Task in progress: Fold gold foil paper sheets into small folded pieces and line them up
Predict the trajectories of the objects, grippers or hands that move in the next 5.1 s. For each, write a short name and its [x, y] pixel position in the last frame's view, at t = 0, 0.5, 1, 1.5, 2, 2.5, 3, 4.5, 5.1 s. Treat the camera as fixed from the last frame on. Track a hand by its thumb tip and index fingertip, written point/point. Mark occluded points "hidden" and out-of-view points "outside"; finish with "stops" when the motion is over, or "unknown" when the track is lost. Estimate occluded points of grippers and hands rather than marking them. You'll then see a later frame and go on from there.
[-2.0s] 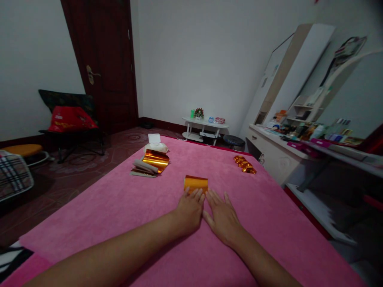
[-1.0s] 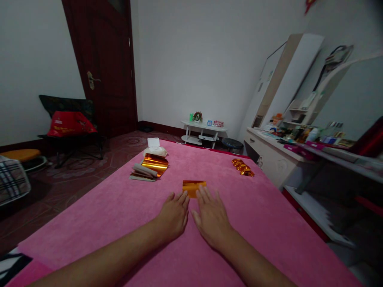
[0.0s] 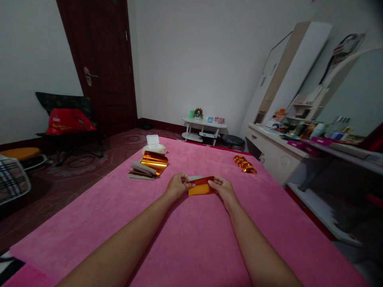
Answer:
left hand: [197, 185]/[189, 183] [196, 175]/[197, 181] [194, 175]/[195, 178] [194, 174]/[194, 178] [195, 175]/[195, 178] [196, 176]/[194, 182] unknown
right hand: [208, 180]/[209, 176] [212, 177]/[208, 179] [211, 178]/[209, 179] [213, 177]/[209, 178] [213, 177]/[210, 179] [213, 177]/[210, 179] [210, 179]/[208, 179] [196, 182]/[197, 173] [194, 186]/[206, 177]

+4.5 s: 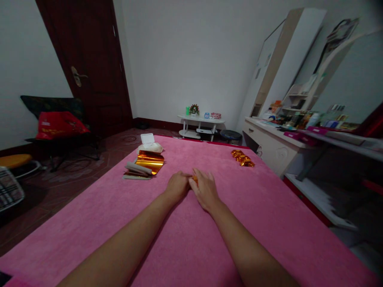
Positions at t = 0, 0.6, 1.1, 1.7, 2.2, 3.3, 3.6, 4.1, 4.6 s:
left hand: [193, 184]/[195, 185] [192, 184]/[194, 185] [193, 184]/[192, 185] [209, 187]/[202, 180] [191, 188]/[191, 177] [188, 187]/[190, 175] [188, 178]/[187, 168] [186, 174]/[184, 165] [186, 172]/[186, 167]
right hand: [193, 180]/[194, 170] [191, 184]/[203, 174] [202, 183]/[203, 174] [200, 186]/[200, 177] [192, 184]/[191, 174] [210, 179]/[208, 172] [209, 177]/[207, 171] [211, 174]/[208, 169] [209, 181]/[201, 175]

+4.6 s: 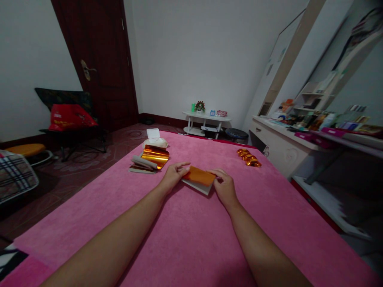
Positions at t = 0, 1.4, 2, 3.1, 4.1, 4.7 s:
gold foil paper sheet: [199, 179] [204, 176] [204, 187] stops
left hand: [192, 169]/[191, 163] [196, 177]/[197, 169] [192, 191]/[198, 192] [194, 193]/[198, 196] [189, 188]/[186, 192] [192, 187]/[188, 193]
right hand: [214, 178]/[206, 172] [215, 173]/[223, 162] [222, 184]/[212, 178] [212, 197]/[204, 197] [216, 194]/[218, 200] [212, 198]/[211, 197]

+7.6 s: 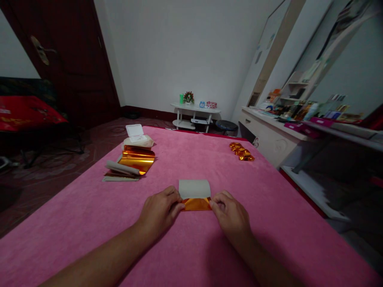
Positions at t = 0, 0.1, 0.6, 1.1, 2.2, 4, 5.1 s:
gold foil paper sheet: [195, 195] [195, 194] [195, 194] [194, 194] [196, 192] [193, 195] [194, 188]
left hand: [182, 204]/[181, 208] [181, 202]/[181, 207] [181, 201]/[178, 203] [180, 203]/[175, 194] [195, 214]/[212, 209] [191, 259]/[190, 207] [194, 206]/[194, 207]
right hand: [214, 201]/[214, 208] [214, 201]/[214, 207] [214, 200]/[214, 206] [214, 200]/[214, 206] [216, 198]/[215, 204] [184, 241]/[194, 200] [217, 178]/[221, 187]

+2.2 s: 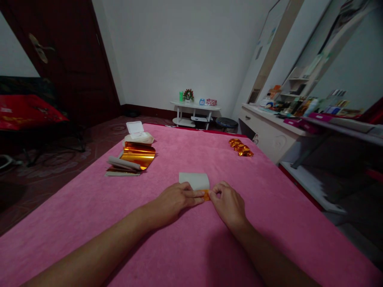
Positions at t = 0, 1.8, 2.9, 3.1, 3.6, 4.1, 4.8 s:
gold foil paper sheet: [195, 185] [192, 188] [193, 181] [192, 162] [193, 160] [193, 168] [197, 191]
left hand: [195, 205]/[211, 201] [191, 246]/[190, 200] [193, 198]/[194, 200] [189, 174]/[189, 175] [191, 175]/[191, 181] [186, 173]/[184, 174] [179, 181]/[187, 184]
right hand: [215, 191]/[214, 197] [184, 230]/[194, 192] [215, 172]/[220, 181] [220, 168]/[213, 178] [190, 180]/[191, 179] [202, 185]/[205, 184] [215, 179]/[209, 180]

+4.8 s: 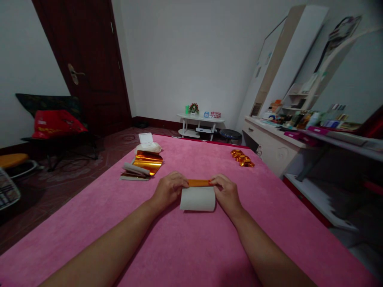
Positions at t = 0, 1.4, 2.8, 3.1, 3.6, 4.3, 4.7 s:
gold foil paper sheet: [199, 195] [199, 180] [194, 173] [200, 171] [203, 172] [193, 174] [194, 179]
left hand: [183, 186]/[190, 189] [196, 185]/[196, 187] [189, 175]/[187, 182] [199, 181]/[198, 189] [180, 172]/[179, 186] [184, 174]/[184, 183] [185, 175]/[184, 172]
right hand: [215, 186]/[210, 187] [200, 187]/[200, 187] [206, 179]/[203, 188] [205, 180]/[205, 190] [210, 180]/[210, 191] [202, 184]/[207, 172] [206, 183]/[210, 171]

